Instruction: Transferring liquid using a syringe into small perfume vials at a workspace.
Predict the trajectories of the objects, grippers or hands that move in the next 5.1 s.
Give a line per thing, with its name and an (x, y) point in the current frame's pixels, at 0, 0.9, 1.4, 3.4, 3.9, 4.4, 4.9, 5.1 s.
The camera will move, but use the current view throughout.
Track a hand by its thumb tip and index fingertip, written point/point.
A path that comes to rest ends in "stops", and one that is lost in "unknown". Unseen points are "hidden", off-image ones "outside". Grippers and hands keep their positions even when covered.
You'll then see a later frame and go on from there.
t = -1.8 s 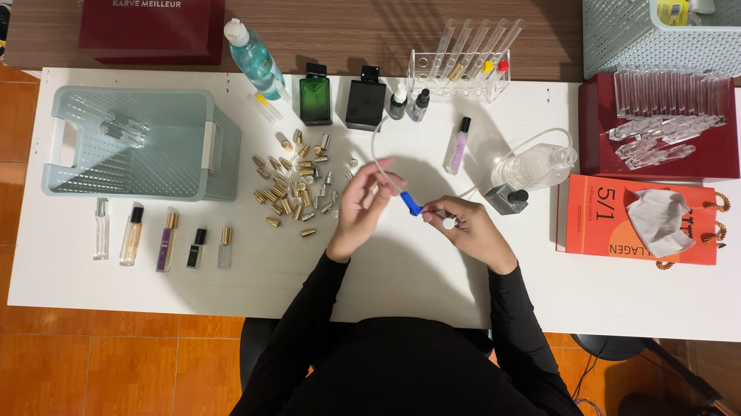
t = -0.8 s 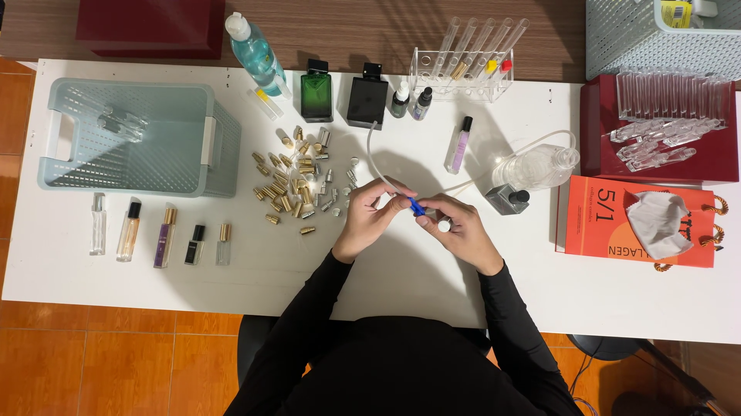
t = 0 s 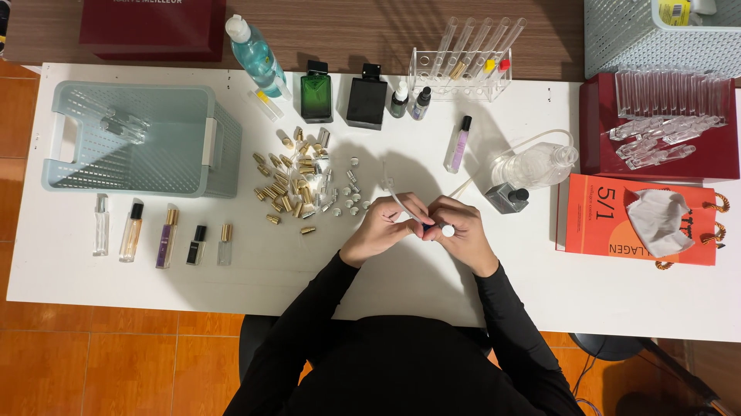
clear plastic syringe: (447, 230) (477, 248) (453, 216) (684, 166) (701, 144) (674, 133) (654, 134) (657, 132)
clear tube with blue connector: (421, 224) (454, 227) (426, 226) stops
small clear glass vial: (386, 183) (386, 183) (386, 183) (436, 185) (441, 169) (445, 173) stops
left hand: (423, 225)/(428, 220) (443, 227)/(448, 215) (406, 207)/(389, 171) (443, 208)/(441, 177) (447, 188)/(452, 149) (454, 191)/(457, 157) stops
right hand: (420, 236)/(431, 225) (449, 236)/(456, 222) (438, 214)/(449, 202) outside outside/(715, 174) outside/(689, 158) (732, 115)/(681, 154) (733, 117)/(683, 153)

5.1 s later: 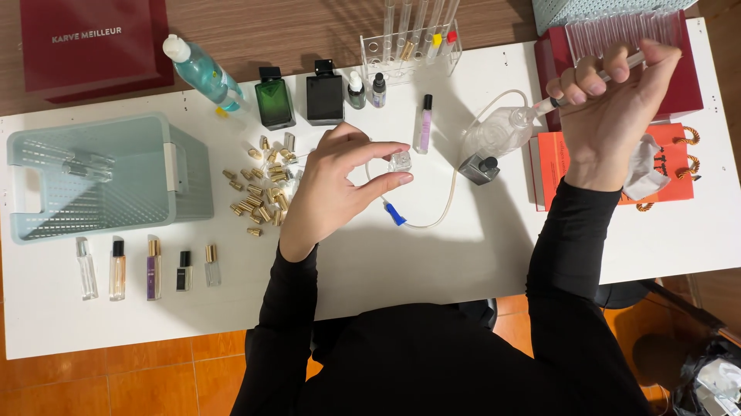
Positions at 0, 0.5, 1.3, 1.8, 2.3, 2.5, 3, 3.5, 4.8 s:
clear plastic syringe: (592, 81) (608, 79) (583, 96) (493, 135) (493, 133) (500, 127) (492, 133) (485, 137) (555, 132)
small clear glass vial: (399, 162) (419, 161) (419, 174) (426, 176) (427, 171) (428, 172) (423, 179) (423, 182) (387, 190)
left hand: (409, 181)/(404, 148) (419, 179)/(416, 145) (427, 192)/(424, 158) (434, 193)/(433, 158) (435, 189)/(428, 158) (434, 189)/(429, 157) (436, 190)/(429, 159) (437, 192)/(431, 162) (395, 190)/(390, 167)
right hand: (655, 53)/(619, 96) (670, 48)/(629, 86) (641, 64)/(601, 103) (544, 89)/(524, 136) (544, 89)/(525, 130) (552, 85)/(530, 126) (537, 89)/(520, 128) (520, 101)/(513, 113) (582, 118)/(592, 96)

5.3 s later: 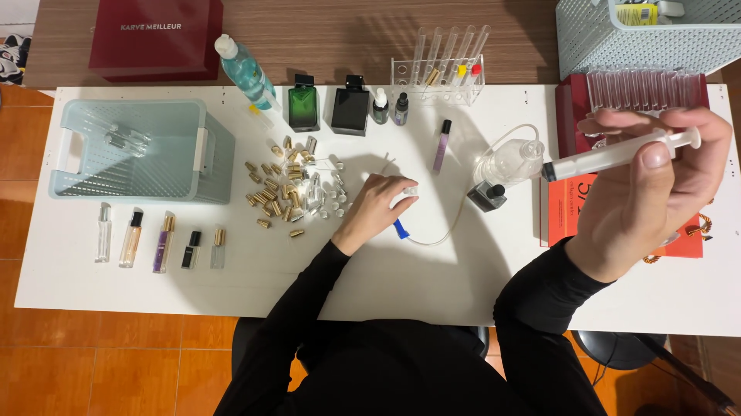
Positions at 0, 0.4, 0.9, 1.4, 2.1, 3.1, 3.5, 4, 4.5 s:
clear plastic syringe: (617, 155) (609, 150) (605, 147) (559, 156) (457, 185) (464, 181) (463, 184) (459, 189) (480, 196)
clear tube with blue connector: (401, 229) (401, 229) (401, 229) (409, 198) (389, 192) (390, 194) (393, 192) (396, 191) (428, 181)
left hand: (415, 198)/(413, 185) (418, 207)/(414, 180) (397, 176)/(389, 173) (422, 165)/(432, 147) (400, 180)/(404, 162) (390, 164)/(402, 150) (390, 159)/(403, 150) (387, 157)/(405, 157) (419, 177)/(428, 166)
right hand: (650, 149)/(663, 127) (641, 144)/(651, 121) (635, 141)/(647, 118) (588, 150)/(600, 139) (450, 192)/(450, 168) (441, 186)/(456, 162) (440, 189)/(455, 167) (441, 192)/(450, 171) (459, 200)/(472, 172)

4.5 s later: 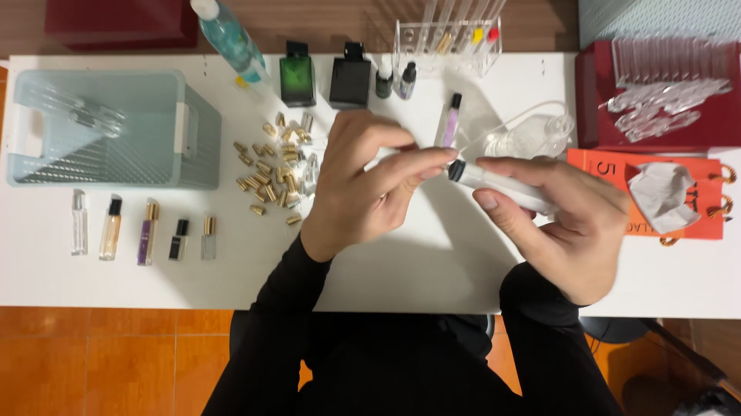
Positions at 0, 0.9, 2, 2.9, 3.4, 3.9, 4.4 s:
clear plastic syringe: (505, 188) (563, 199) (701, 186) (654, 204) (473, 175) (468, 170) (448, 182)
clear tube with blue connector: (442, 171) (445, 157) (445, 167) (422, 172) (369, 186) (369, 140) (373, 124)
left hand: (431, 166)/(447, 155) (441, 174)/(444, 154) (435, 185)/(455, 164) (472, 264)/(489, 219) (428, 160)/(461, 159) (430, 137)/(476, 154) (419, 117)/(449, 150)
right hand: (479, 193)/(495, 161) (535, 195)/(569, 176) (708, 213)/(649, 223) (646, 199)/(635, 195) (471, 194)/(533, 161) (480, 200)/(480, 214) (452, 223)/(461, 238)

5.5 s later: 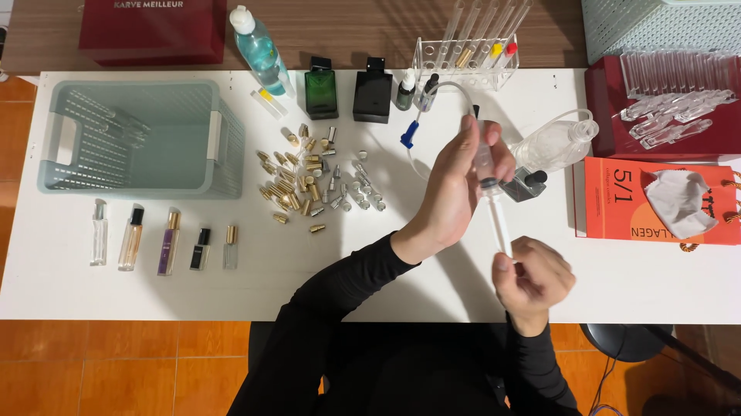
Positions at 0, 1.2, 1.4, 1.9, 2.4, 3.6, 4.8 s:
clear plastic syringe: (490, 191) (632, 157) (605, 165) (621, 161) (623, 154) (630, 169) (631, 175)
clear tube with blue connector: (410, 134) (486, 240) (464, 234) (462, 227) (463, 222) (460, 209) (461, 214)
left hand: (464, 120)/(493, 145) (508, 217)/(525, 173) (503, 187)/(513, 163) (505, 197)/(496, 188) (505, 187)/(505, 187) (513, 197)/(516, 203) (513, 201)/(516, 206)
right hand: (500, 246)/(511, 259) (698, 153)/(700, 130) (665, 160)/(680, 147) outside/(664, 196) outside/(650, 174) outside/(662, 194) outside/(666, 195)

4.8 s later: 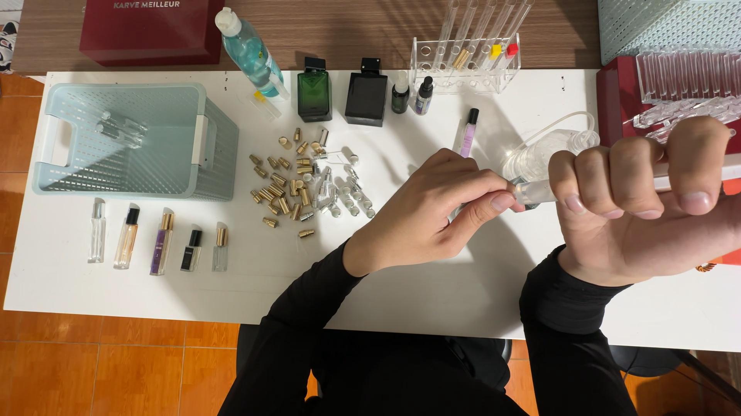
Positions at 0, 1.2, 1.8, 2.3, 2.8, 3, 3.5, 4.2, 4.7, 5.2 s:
clear plastic syringe: (648, 179) (655, 186) (658, 203) (481, 195) (439, 195) (461, 190) (489, 200) (504, 215) (496, 209) (508, 210)
clear tube with blue connector: (455, 215) (458, 218) (436, 238) (401, 181) (413, 180) (428, 178) (449, 181) (455, 197) (449, 212) (453, 217)
left hand: (508, 205)/(512, 210) (511, 209)/(505, 234) (469, 188)/(478, 211) (301, 144)/(334, 155) (259, 127)/(294, 129) (364, 164)/(393, 113) (444, 184)/(455, 158) (438, 190)/(450, 178) (444, 222)/(448, 202) (442, 217)/(457, 201)
right hand: outside/(687, 204) outside/(673, 203) outside/(733, 236) (442, 225)/(438, 169) (436, 209)/(422, 177) (460, 204)/(439, 175) (467, 212)/(457, 174) (464, 220)/(462, 198) (447, 226)/(459, 205) (453, 239)/(471, 203)

